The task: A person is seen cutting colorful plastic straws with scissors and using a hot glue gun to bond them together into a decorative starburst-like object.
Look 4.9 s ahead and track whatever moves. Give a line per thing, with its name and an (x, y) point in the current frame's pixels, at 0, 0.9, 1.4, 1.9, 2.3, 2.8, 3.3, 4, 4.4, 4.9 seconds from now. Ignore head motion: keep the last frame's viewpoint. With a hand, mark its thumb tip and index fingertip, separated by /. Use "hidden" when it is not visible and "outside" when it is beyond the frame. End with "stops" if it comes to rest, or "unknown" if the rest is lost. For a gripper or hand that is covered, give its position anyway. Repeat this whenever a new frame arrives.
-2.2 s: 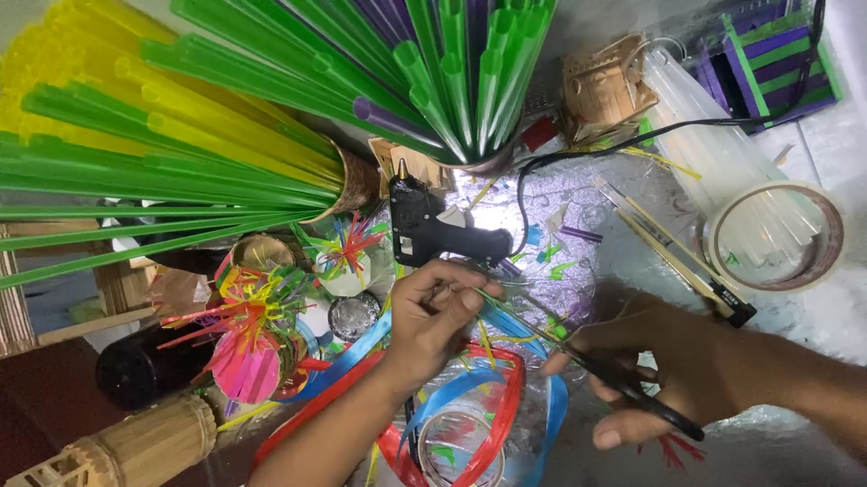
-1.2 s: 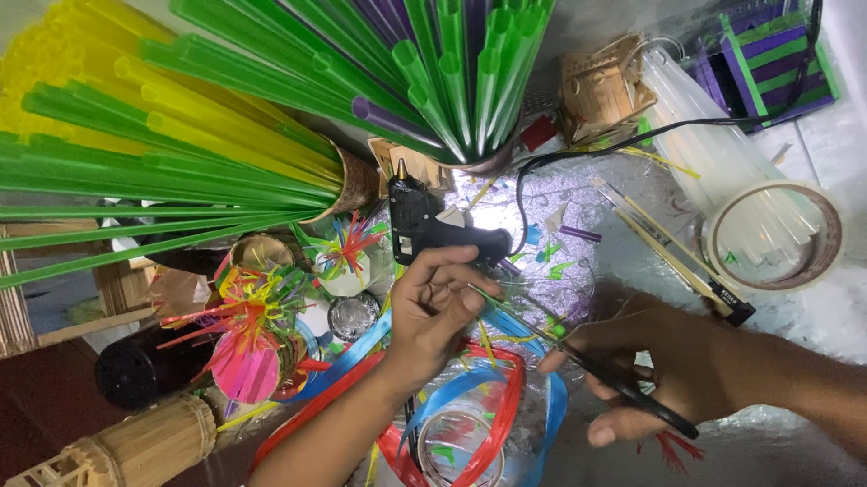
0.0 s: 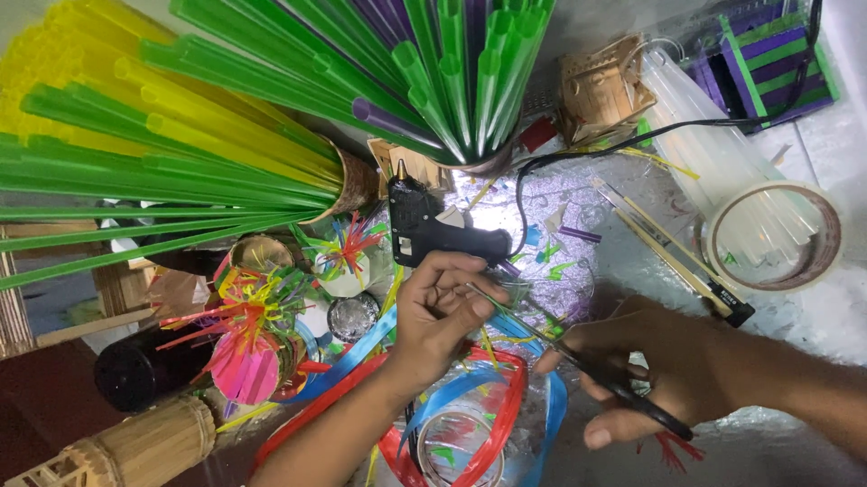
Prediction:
black-handled scissors: (577, 357) (572, 357) (572, 357) (572, 356) (579, 356) (580, 353) (584, 348) (598, 334) (586, 359) (575, 371)
small green straw piece: (486, 296) (489, 300) (490, 300) (487, 295) (480, 293) (487, 290) (461, 283) (490, 285) (453, 288) (463, 293)
left hand: (491, 303)/(482, 269) (497, 308)/(488, 276) (498, 307)/(489, 276) (492, 303)/(483, 274) (471, 290)/(473, 280) (489, 298)/(480, 280) (449, 282)/(444, 268) (480, 294)/(472, 286) (434, 293)/(442, 284) (450, 296)/(458, 288)
right hand: (588, 441)/(538, 375) (581, 442)/(532, 375) (581, 441)/(533, 373) (582, 441)/(534, 372) (589, 443)/(540, 375) (577, 426)/(555, 350) (600, 427)/(564, 339) (605, 417)/(556, 347) (583, 431)/(541, 368) (577, 441)/(540, 384)

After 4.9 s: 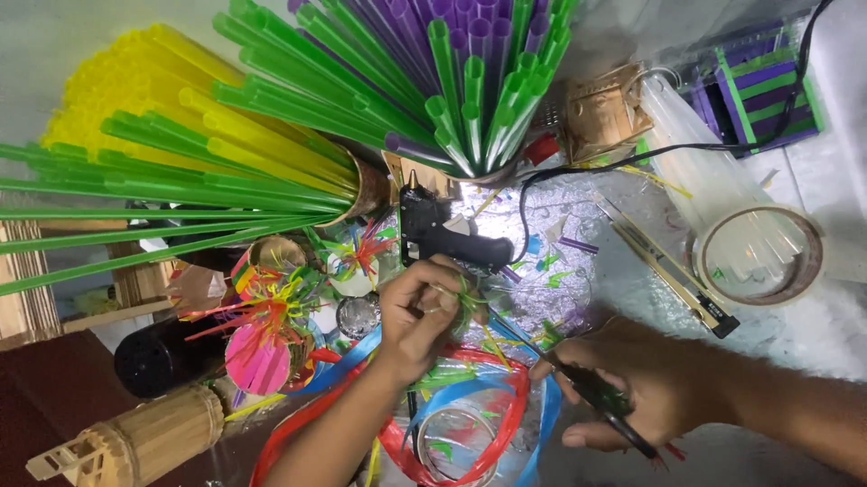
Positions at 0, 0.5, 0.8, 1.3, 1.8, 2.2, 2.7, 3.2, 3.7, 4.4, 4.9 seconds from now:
black-handled scissors: (570, 375) (571, 375) (570, 376) (586, 369) (580, 369) (577, 370) (574, 361) (575, 363) (573, 363) (570, 368) (551, 371)
small green straw piece: (467, 298) (470, 296) (480, 306) (472, 292) (470, 294) (476, 297) (481, 298) (487, 300) (494, 308) (503, 322) (482, 307)
left hand: (455, 300)/(462, 293) (464, 298)/(465, 297) (468, 299)/(468, 296) (458, 291)/(463, 284) (456, 293)/(464, 286) (459, 292)/(470, 286) (470, 298)/(479, 291) (473, 295)/(481, 291) (487, 308)/(494, 292) (502, 323)/(490, 293) (470, 302)/(473, 288)
right hand: (569, 440)/(536, 386) (573, 446)/(547, 393) (567, 443)/(594, 413) (572, 430)/(584, 398) (571, 434)/(580, 399) (565, 432)/(596, 404) (565, 416)/(531, 358) (570, 418)/(531, 351) (569, 418)/(528, 354) (568, 423)/(525, 355) (567, 430)/(541, 376)

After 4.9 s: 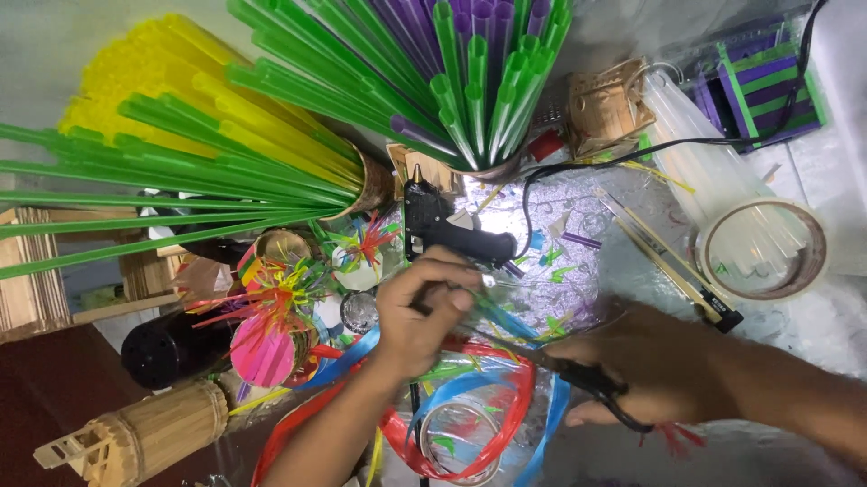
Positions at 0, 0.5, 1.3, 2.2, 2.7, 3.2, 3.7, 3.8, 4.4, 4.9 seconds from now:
black-handled scissors: (553, 364) (606, 317) (545, 275) stops
small green straw piece: (484, 300) (533, 323) (551, 324) (540, 313) (537, 315) (537, 315) (538, 316) (538, 316) (543, 320) (543, 325)
left hand: (471, 295)/(475, 282) (518, 321)/(517, 311) (547, 330)/(548, 317) (531, 316)/(535, 303) (530, 313)/(534, 305) (530, 311)/(532, 307) (532, 315)/(527, 307) (533, 314)/(526, 306) (541, 323)/(538, 315) (543, 328)/(540, 318)
right hand: (569, 426)/(542, 372) (648, 358)/(616, 329) (568, 337)/(554, 335) (563, 318)/(548, 307) (548, 320)/(543, 319) (543, 321)/(543, 320) (542, 326)/(547, 320) (542, 325)/(544, 317) (555, 322)/(552, 326) (552, 326)/(549, 326)

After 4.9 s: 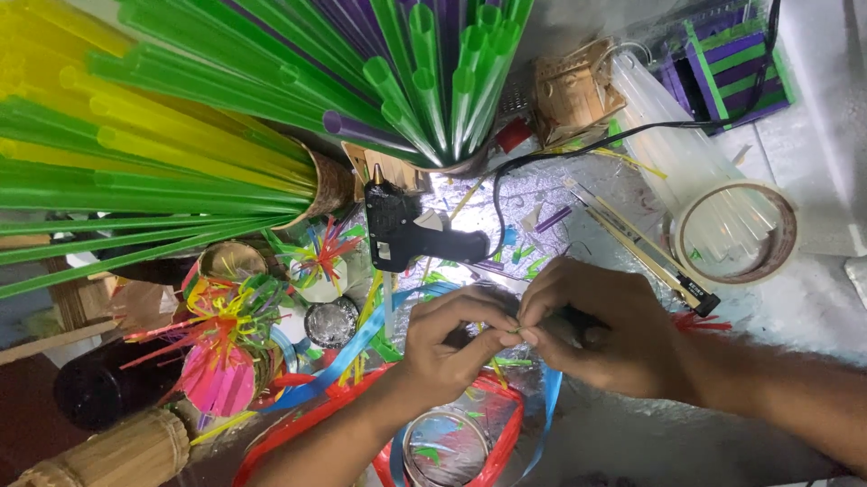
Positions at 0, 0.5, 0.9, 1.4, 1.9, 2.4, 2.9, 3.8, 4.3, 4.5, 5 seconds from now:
black hot glue gun: (404, 231) (404, 231) (404, 231) (404, 231) (397, 234) (476, 277) (713, 210) (617, 333) (613, 333) (615, 333) (607, 328)
small green straw piece: (520, 329) (517, 330) (519, 333) (525, 386) (525, 373) (524, 361) (524, 349) (512, 324) (513, 321) stops
left hand: (520, 332)/(516, 321) (516, 332)/(510, 320) (517, 337)/(510, 326) (522, 401)/(511, 385) (535, 426)/(531, 424) (547, 444)/(521, 447) (509, 364)/(514, 356) (494, 333)/(498, 328) (499, 333)/(501, 330) stops
right hand: (529, 330)/(526, 330) (528, 336)/(522, 329) (529, 338)/(514, 334) (518, 288)/(503, 263) (439, 259)/(418, 216) (518, 295)/(504, 268) (664, 261)/(642, 236) (622, 341)/(595, 323) (622, 360)/(593, 315) (617, 356)/(596, 323) (618, 353)/(593, 314)

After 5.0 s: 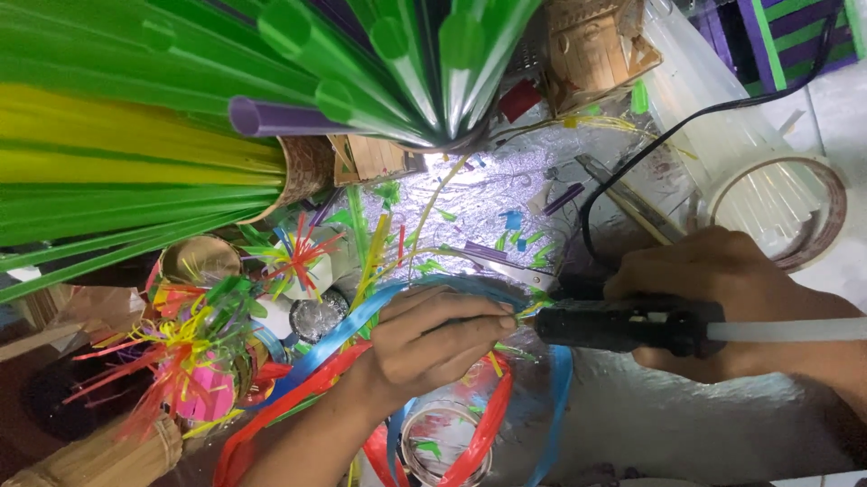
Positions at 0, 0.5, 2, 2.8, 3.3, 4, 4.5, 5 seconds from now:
black hot glue gun: (627, 326) (628, 326) (625, 328) (631, 328) (632, 329) (601, 288) (427, 257) (388, 210)
small green straw piece: (524, 315) (524, 315) (524, 316) (524, 316) (516, 318) (515, 386) outside (525, 390)
left hand: (507, 330)/(509, 324) (508, 331)/(510, 325) (512, 328)/(511, 323) (512, 328)/(511, 327) (499, 332)/(504, 326) (502, 384)/(508, 387) (532, 486)/outside (513, 394)/(512, 393)
right hand: (639, 354)/(608, 305) (634, 350)/(611, 303) (622, 349)/(617, 310) (636, 355)/(615, 304) (634, 355)/(619, 311) (601, 337)/(592, 239) (477, 267)/(436, 206) (439, 247)/(428, 213)

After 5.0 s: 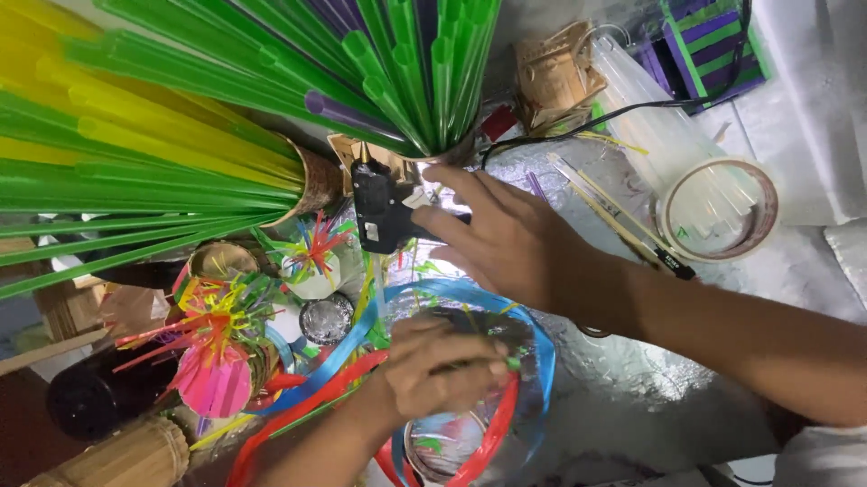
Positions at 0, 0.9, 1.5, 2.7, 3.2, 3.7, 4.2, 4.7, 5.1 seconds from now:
small green straw piece: (513, 363) (517, 317) (514, 316) (509, 320) (505, 321) (503, 319) (507, 313) (514, 304) (512, 301)
left hand: (504, 368)/(502, 364) (504, 328)/(505, 320) (505, 317)/(505, 317) (509, 326)/(495, 321) (508, 330)/(484, 327) (511, 328)/(482, 326) (507, 318)/(479, 326) (506, 309)/(475, 326) (458, 307)/(471, 291)
right hand: (435, 247)/(424, 215) (520, 329)/(520, 312) (523, 326)/(520, 310) (518, 327)/(524, 315) (516, 324)/(523, 318) (517, 322)/(522, 320) (523, 320)/(520, 316) (530, 328)/(512, 306) (535, 302)/(530, 302)

